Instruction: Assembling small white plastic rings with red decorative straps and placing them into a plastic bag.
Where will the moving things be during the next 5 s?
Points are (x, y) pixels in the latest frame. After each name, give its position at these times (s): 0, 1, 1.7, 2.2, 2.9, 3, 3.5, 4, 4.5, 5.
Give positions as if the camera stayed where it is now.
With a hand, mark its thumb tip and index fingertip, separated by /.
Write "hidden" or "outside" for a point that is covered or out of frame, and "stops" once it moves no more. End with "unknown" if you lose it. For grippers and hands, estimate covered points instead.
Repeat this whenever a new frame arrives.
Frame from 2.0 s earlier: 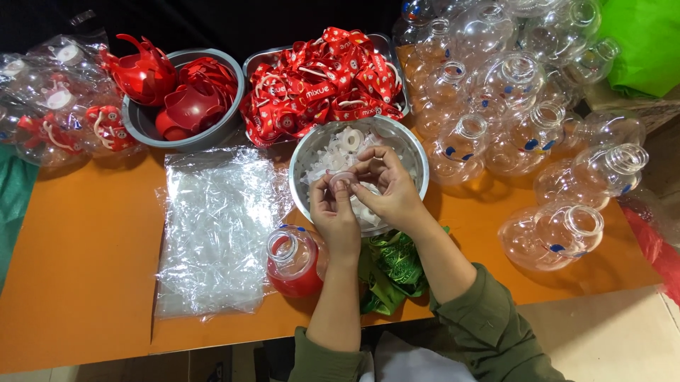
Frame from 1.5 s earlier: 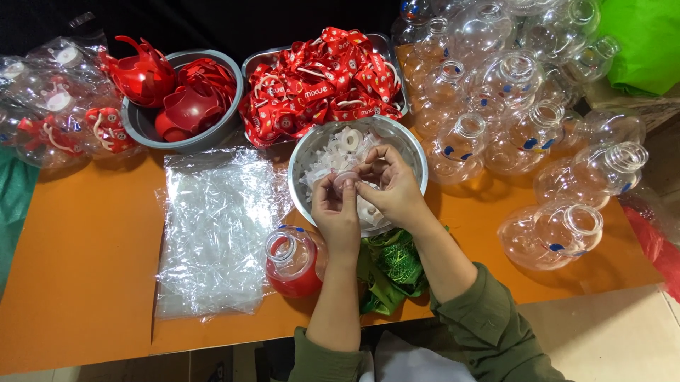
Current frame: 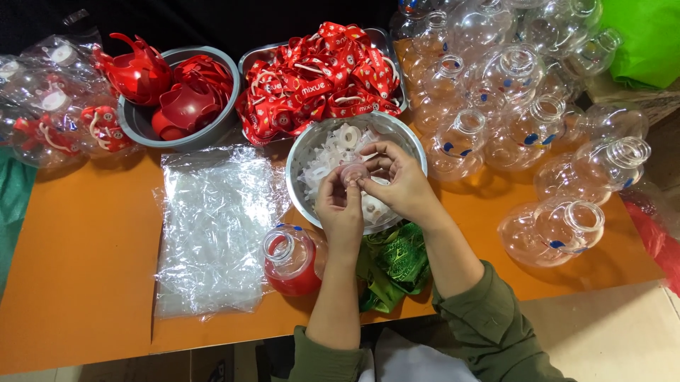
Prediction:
translucent white plastic bottle cap: (354, 173) (352, 173) (344, 179) (361, 209) (362, 182) (364, 180) (361, 283) (281, 251) (274, 249) (271, 250)
left hand: (355, 182)/(347, 167) (351, 180)/(341, 164) (343, 181)/(330, 167) (361, 209)/(337, 191) (352, 202)/(346, 182) (348, 196)/(356, 181) (334, 273)/(366, 260) (270, 268)/(257, 247) (276, 262)/(265, 230) (278, 264)/(264, 232)
right hand: (356, 183)/(362, 148) (355, 174)/(359, 153) (348, 178)/(356, 152) (367, 194)/(383, 187) (365, 194)/(370, 155) (376, 204)/(381, 154) (362, 327)/(336, 277) (278, 271)/(273, 239) (259, 272)/(247, 241) (264, 272)/(250, 234)

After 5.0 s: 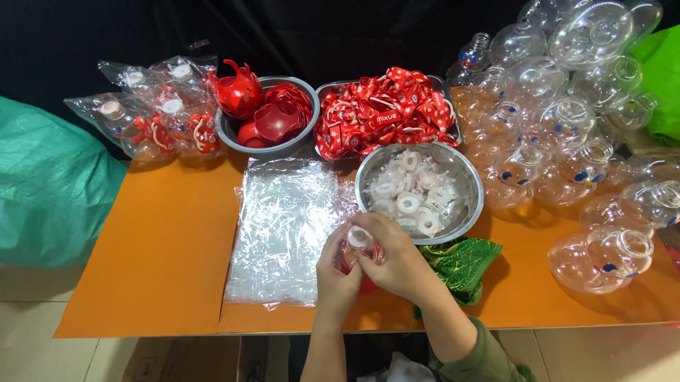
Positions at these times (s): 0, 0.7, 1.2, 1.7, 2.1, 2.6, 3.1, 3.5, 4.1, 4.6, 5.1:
red patterned strap with white rings: hidden hidden hidden hidden hidden hidden hidden (411, 131) (427, 117) (462, 165) (446, 220)
left hand: (361, 252)/(351, 223) (363, 247)/(354, 223) (367, 250)/(357, 223) (366, 252)/(350, 224) (370, 254)/(338, 220) (443, 221)/(453, 207) (422, 140)/(404, 132) (415, 153)/(406, 140) (431, 141)/(419, 121) (453, 170)/(459, 178) (428, 230)/(429, 219)
right hand: (355, 254)/(349, 220) (346, 248)/(361, 212) (346, 252)/(368, 211) (350, 250)/(371, 218) (387, 261)/(407, 215) (451, 217)/(455, 198) (437, 140)/(431, 136) (411, 144)/(407, 133) (448, 123)/(437, 114) (488, 159)/(482, 148) (476, 237)/(470, 218)

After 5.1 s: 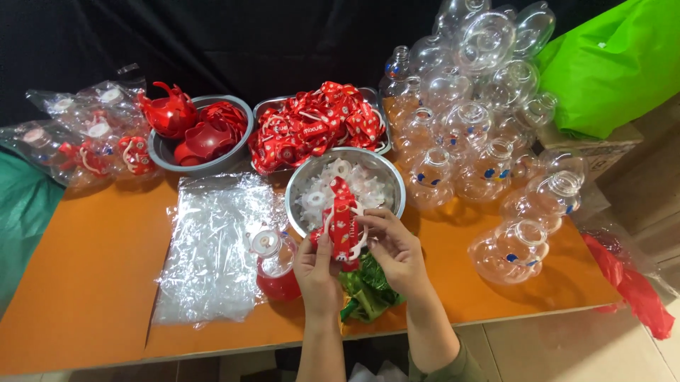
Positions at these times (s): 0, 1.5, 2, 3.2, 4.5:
red patterned strap with white rings: (342, 225) (351, 233) (349, 227) (350, 213) (351, 224)
left hand: (326, 236)/(331, 226) (338, 275)/(333, 253) (361, 255)/(356, 239) (357, 265)/(361, 267) (361, 260)/(368, 250)
right hand: (369, 240)/(361, 222) (389, 226)/(388, 212) (374, 236)/(373, 225) (355, 159)/(340, 157) (352, 177)/(329, 181)

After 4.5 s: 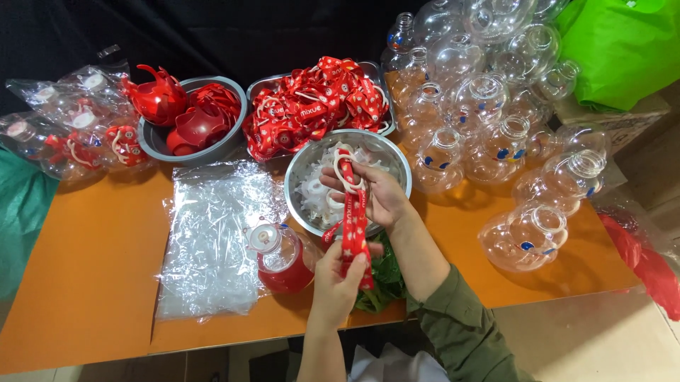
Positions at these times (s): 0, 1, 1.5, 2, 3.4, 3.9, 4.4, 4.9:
red patterned strap with white rings: (354, 214) (351, 225) (352, 231) (342, 231) (334, 239) (342, 238) (344, 244) (347, 247)
left hand: (365, 254)/(372, 242) (354, 214)/(324, 200) (352, 198)/(355, 190) (335, 207)/(338, 201) (306, 209)/(340, 196) (315, 205)/(340, 193) (318, 203)/(337, 199) (325, 211)/(324, 182)
right hand: (353, 162)/(329, 168) (351, 168)/(337, 165) (337, 180)/(336, 180) (334, 196)/(328, 181) (353, 223)/(348, 201) (340, 259)/(342, 254) (353, 234)/(354, 218) (333, 217)/(354, 234)

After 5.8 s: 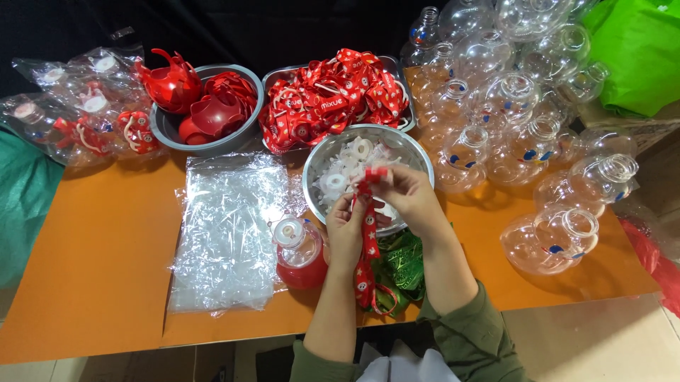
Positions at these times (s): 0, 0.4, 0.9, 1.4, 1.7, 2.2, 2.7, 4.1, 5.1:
red patterned strap with white rings: (368, 228) (365, 223) (368, 222) (368, 225) (368, 232) (372, 241) (369, 235) (375, 232) (373, 231)
left hand: (364, 197)/(369, 193) (341, 201)/(350, 173) (345, 200)/(345, 178) (341, 199)/(343, 178) (335, 197)/(338, 180) (334, 192)/(332, 178) (341, 201)/(333, 180) (377, 232)/(389, 240) (371, 232)/(366, 214)
right hand: (362, 185)/(362, 178) (374, 213)/(356, 212) (368, 243)/(385, 208) (370, 250)/(374, 226) (380, 272)/(370, 262) (401, 297)/(385, 285) (396, 223)/(395, 202) (372, 192)/(368, 181) (367, 196)/(368, 196)

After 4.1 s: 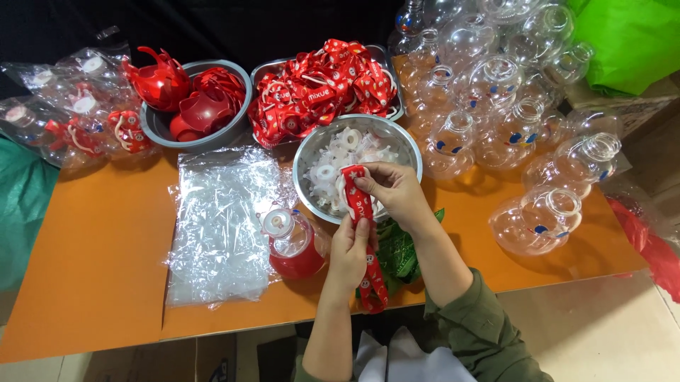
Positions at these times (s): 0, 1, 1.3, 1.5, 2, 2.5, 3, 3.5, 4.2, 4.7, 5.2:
red patterned strap with white rings: (360, 218) (359, 217) (358, 217) (353, 218) (360, 237) (365, 251) (368, 225) (358, 235) (352, 246) (339, 256) (337, 255)
green glittery cloth: (397, 253) (397, 253) (397, 253) (397, 253) (397, 253) (397, 253) (397, 253) (397, 253) (397, 253) (414, 250) (413, 244)
left hand: (363, 218)/(374, 226) (357, 218)/(352, 201) (356, 217)/(358, 210) (349, 214)/(353, 205) (321, 220)/(340, 206) (356, 232)/(324, 204) (375, 245)/(363, 217) (359, 242)/(369, 234) (341, 247)/(370, 244) (329, 259)/(356, 253) (332, 257)/(358, 248)
right hand: (355, 179)/(351, 169) (351, 182)/(352, 183) (353, 185)/(354, 185) (343, 214)/(344, 191) (361, 218)/(355, 215) (364, 231)/(362, 208) (368, 190)/(368, 184) (352, 219)/(358, 206) (385, 252)/(378, 229) (386, 250)/(386, 241) (348, 292)/(342, 287)

